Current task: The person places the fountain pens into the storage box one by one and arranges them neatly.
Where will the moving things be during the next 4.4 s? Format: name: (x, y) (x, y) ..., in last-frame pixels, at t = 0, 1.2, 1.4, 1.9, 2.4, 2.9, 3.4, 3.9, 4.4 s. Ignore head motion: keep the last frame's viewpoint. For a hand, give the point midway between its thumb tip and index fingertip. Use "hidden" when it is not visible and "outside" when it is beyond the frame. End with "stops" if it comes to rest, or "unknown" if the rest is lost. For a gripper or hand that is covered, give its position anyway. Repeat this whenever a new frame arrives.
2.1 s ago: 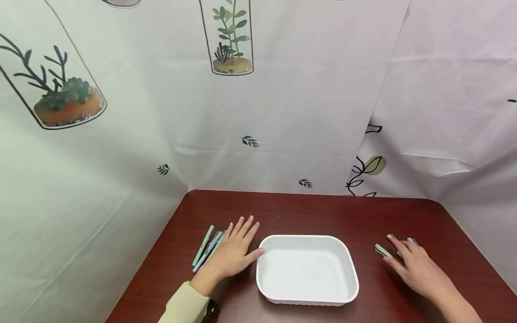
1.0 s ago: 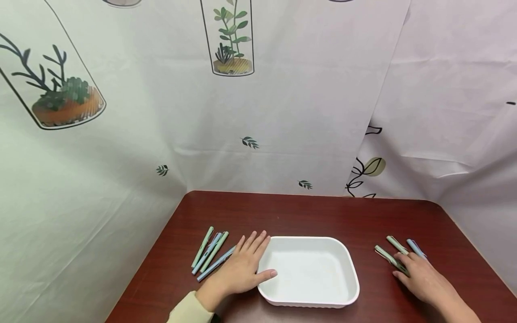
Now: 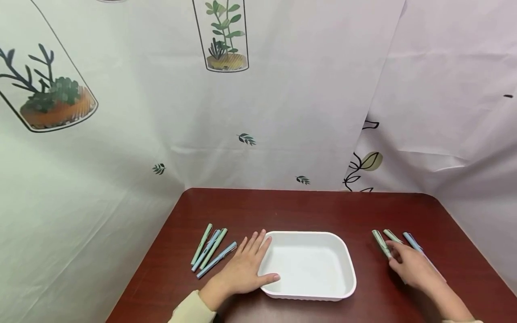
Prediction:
light green fountain pen: (386, 251) (358, 247) (353, 245) (339, 248) (326, 251) (312, 254) (304, 255) (293, 257) (286, 260)
right hand: (388, 253) (356, 243) (349, 242) (337, 243) (323, 246) (309, 250) (301, 251) (290, 254) (283, 259)

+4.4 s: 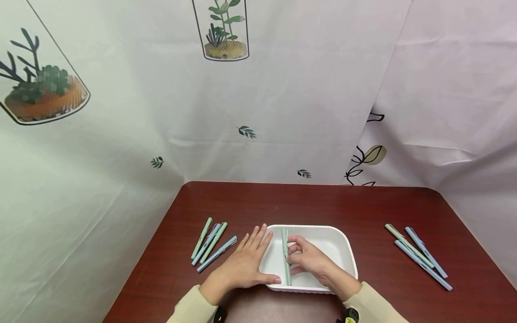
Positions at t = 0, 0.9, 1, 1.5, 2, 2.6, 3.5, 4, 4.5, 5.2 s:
light green fountain pen: (287, 257) (276, 259) stops
right hand: (284, 255) (273, 261) (273, 261) (278, 258) (285, 258) (296, 255) (327, 246) (353, 243) (378, 244) (407, 251)

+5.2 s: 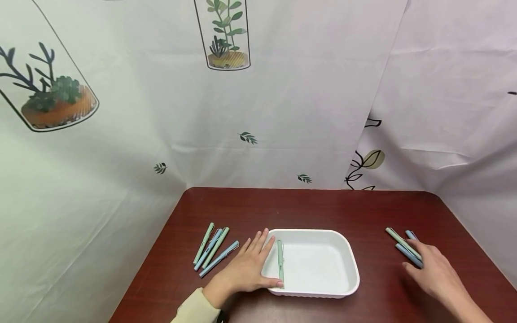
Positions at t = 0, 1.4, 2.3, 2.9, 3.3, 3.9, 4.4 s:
light blue fountain pen: (422, 266) (423, 267) (414, 265) (399, 262) (391, 257) (376, 257) (361, 256)
right hand: (407, 253) (422, 268) (416, 270) (394, 261) (388, 255) (369, 255) (356, 254)

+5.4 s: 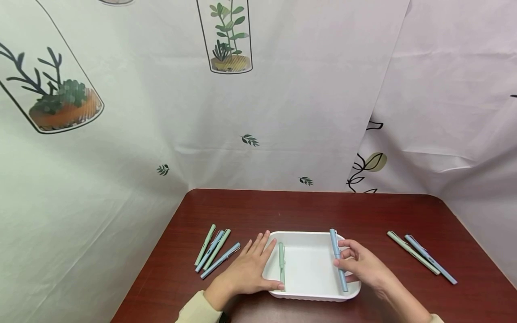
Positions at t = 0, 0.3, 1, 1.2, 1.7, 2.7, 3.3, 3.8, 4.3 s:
light blue fountain pen: (339, 260) (333, 261) (321, 263) (317, 264) (310, 265) (300, 266) (297, 265) (294, 266) (293, 271)
right hand: (334, 257) (327, 258) (315, 260) (312, 261) (305, 263) (296, 266) (293, 267) (290, 270) (289, 275)

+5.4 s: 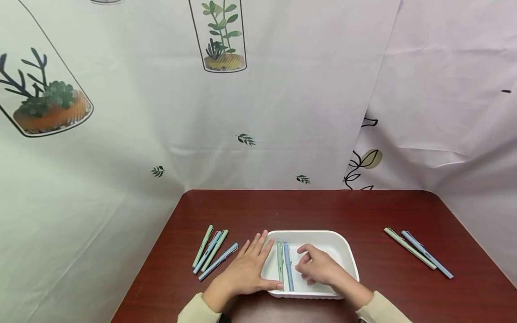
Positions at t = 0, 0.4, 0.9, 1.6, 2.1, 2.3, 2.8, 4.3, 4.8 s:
right hand: (294, 264) (308, 259) (331, 248) (360, 241) (378, 238) (383, 237) (394, 235) (403, 242) unknown

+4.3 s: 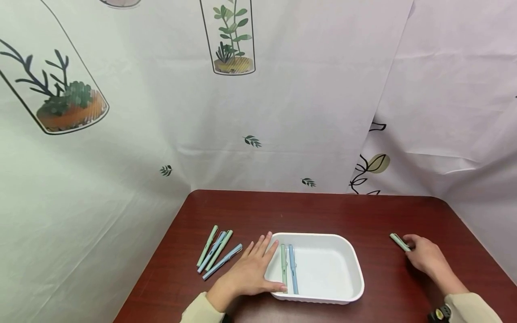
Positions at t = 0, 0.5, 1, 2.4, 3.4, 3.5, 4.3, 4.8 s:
light green fountain pen: (413, 254) (412, 254) (410, 255) (388, 258) (368, 263) (365, 263) (354, 262) (341, 262)

